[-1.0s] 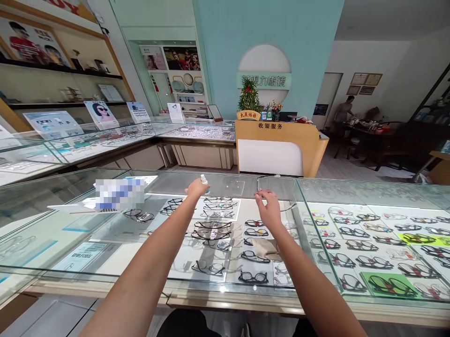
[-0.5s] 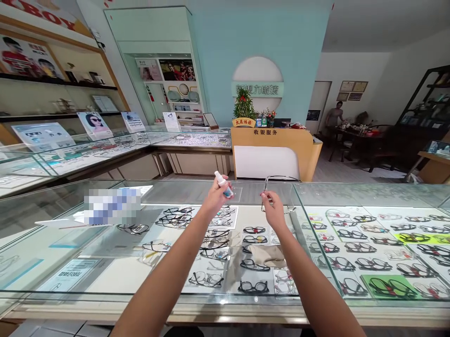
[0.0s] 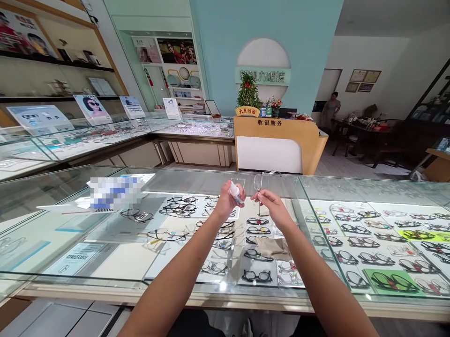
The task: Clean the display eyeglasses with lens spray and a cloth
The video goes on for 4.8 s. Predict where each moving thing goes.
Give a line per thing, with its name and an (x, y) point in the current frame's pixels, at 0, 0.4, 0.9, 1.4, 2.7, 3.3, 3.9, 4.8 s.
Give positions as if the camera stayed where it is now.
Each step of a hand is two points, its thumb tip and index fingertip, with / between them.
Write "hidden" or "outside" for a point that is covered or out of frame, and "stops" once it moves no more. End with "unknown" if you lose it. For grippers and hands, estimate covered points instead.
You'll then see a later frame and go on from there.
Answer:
small white spray bottle with blue label: (236, 193) (242, 197) (249, 200) (218, 168) (209, 181) stops
thin-framed eyeglasses with dark arms and white tag: (260, 192) (253, 193) (267, 189) (269, 187) (283, 181) (285, 183) (285, 183) (269, 188)
beige cleaning cloth: (273, 248) (273, 248) (273, 248) (273, 248) (273, 248) (275, 241) (254, 198) (254, 199)
left hand: (232, 180)/(241, 197) (243, 186)/(245, 199) (256, 196)/(249, 206) (225, 174)/(223, 170) (253, 202)/(251, 199) (274, 230)/(271, 230) (258, 195)/(254, 190) (250, 186)/(254, 189)
right hand: (258, 194)/(257, 201) (251, 200)/(249, 209) (264, 189)/(262, 195) (267, 188)/(264, 193) (279, 181)/(276, 186) (281, 180)/(279, 185) (282, 182)/(280, 186) (267, 190)/(265, 196)

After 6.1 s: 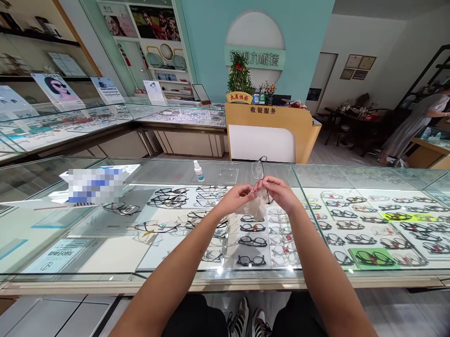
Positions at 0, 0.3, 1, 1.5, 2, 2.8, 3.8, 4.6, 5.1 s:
thin-framed eyeglasses with dark arms and white tag: (261, 178) (260, 177) (260, 179) (255, 183) (249, 185) stops
beige cleaning cloth: (256, 204) (255, 205) (244, 186) (249, 185) (244, 189) (252, 181) (250, 184) (251, 179) (246, 183)
left hand: (259, 196)/(253, 198) (259, 194)/(255, 197) (243, 176)/(241, 178) (247, 180)/(244, 173) (245, 178)/(238, 181) (249, 184)/(246, 182) (243, 176)/(247, 187) (246, 182)/(245, 183) (241, 175)/(244, 186)
right hand: (264, 182)/(262, 189) (263, 183)/(262, 190) (259, 182)/(256, 187) (254, 184)/(250, 190) (249, 188)/(246, 195) (249, 190)/(246, 197) (249, 191)/(247, 199) (250, 189)/(247, 195) (246, 191)/(244, 198)

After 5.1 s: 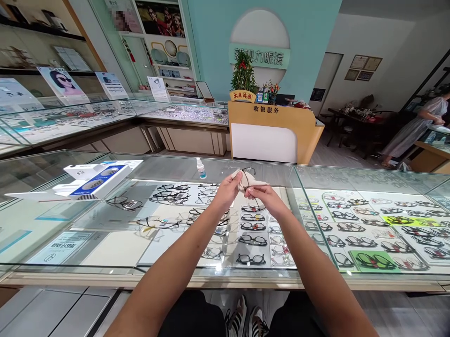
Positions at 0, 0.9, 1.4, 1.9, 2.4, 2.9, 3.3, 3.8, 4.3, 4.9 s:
thin-framed eyeglasses with dark arms and white tag: (250, 186) (251, 186) (250, 185) (249, 187) (251, 189) (250, 187) (250, 187) (262, 178) stops
beige cleaning cloth: (248, 182) (253, 179) (252, 178) (246, 185) (249, 185) (248, 182) (247, 183) (256, 196) stops
left hand: (244, 173)/(247, 184) (251, 183)/(249, 180) (248, 179)/(247, 181) (245, 174)/(246, 177) (250, 178)/(247, 179) (252, 182)/(249, 176) (245, 174)/(246, 178) (255, 183)/(255, 192) (262, 195)/(261, 192) (258, 185)/(258, 190)
right hand: (248, 190)/(246, 197) (251, 188)/(248, 194) (251, 187)/(249, 193) (256, 180)/(254, 181) (262, 176)/(265, 185) (249, 190)/(250, 192) (250, 189)/(251, 191) (263, 178)/(263, 179) (260, 179)/(260, 181) (261, 178)/(260, 180)

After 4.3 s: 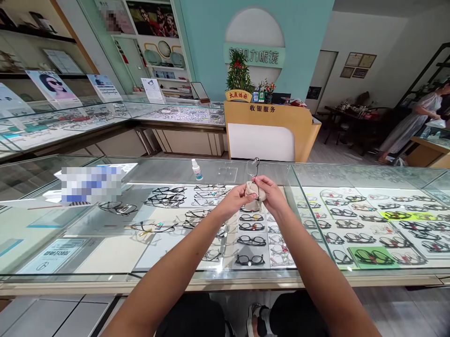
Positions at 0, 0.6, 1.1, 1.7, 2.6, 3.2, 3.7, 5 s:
thin-framed eyeglasses with dark arms and white tag: (255, 179) (255, 180) (255, 179) (278, 168) (260, 165) (249, 175) (248, 174) (249, 180)
beige cleaning cloth: (254, 194) (252, 197) (251, 193) (260, 217) (270, 236) stops
left hand: (259, 195)/(258, 192) (253, 185)/(254, 190) (250, 181)/(253, 187) (265, 198)/(262, 205) (250, 179)/(251, 183) (249, 182)/(248, 183) (243, 181)/(245, 178) (242, 183)/(250, 179)
right hand: (256, 179)/(256, 181) (256, 178)/(255, 180) (256, 178)/(255, 180) (278, 167)/(276, 169) (272, 169)/(268, 172) (257, 179)/(254, 180) (254, 180)/(252, 183) (251, 183)/(249, 185)

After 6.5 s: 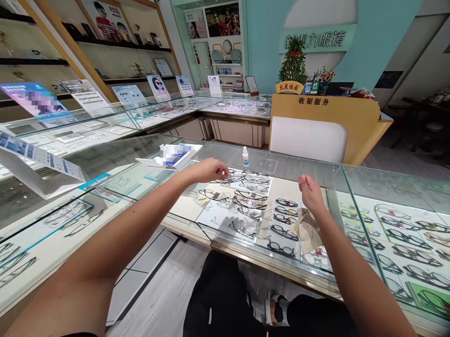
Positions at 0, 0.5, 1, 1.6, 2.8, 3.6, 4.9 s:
round dark-rimmed eyeglasses: hidden hidden hidden (211, 176) (293, 172) (286, 167) (293, 172)
left hand: (226, 177)/(225, 179) (214, 186)/(215, 187) (213, 179)/(218, 178) (211, 179)/(213, 179) (294, 173)/(291, 174) (282, 163)/(280, 163) (294, 178)/(291, 177)
right hand: (302, 175)/(301, 187) (302, 175)/(306, 192) (305, 174)/(307, 191) (307, 171)/(310, 189) (296, 174)/(295, 179) (304, 174)/(304, 180) (290, 181)/(289, 176)

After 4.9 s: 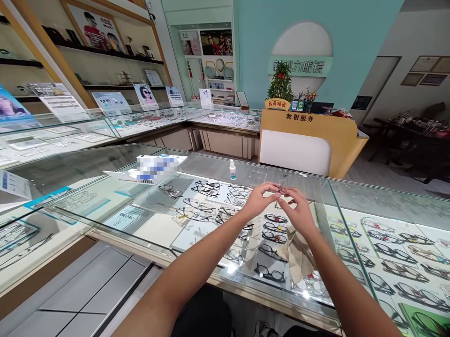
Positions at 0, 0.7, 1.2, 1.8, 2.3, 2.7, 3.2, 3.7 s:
small white spray bottle with blue label: (233, 170) (233, 170) (233, 170) (257, 167) (263, 188) (267, 191) (269, 192) (272, 191)
round dark-rimmed eyeglasses: (282, 189) (289, 191) (291, 192) (299, 186) (293, 188) (283, 193) (285, 191) (292, 188)
left hand: (282, 195)/(279, 194) (267, 174)/(266, 177) (239, 170)/(231, 162) (264, 164)/(260, 161) (258, 168)/(265, 195) (269, 177)/(271, 198) (272, 181)/(271, 199) (275, 182)/(272, 198)
right hand: (279, 199)/(277, 193) (286, 194)/(284, 192) (291, 191)/(287, 190) (298, 187)/(293, 188) (294, 188)/(290, 193) (285, 193)/(281, 198) (288, 191)/(283, 196) (295, 187)/(289, 190)

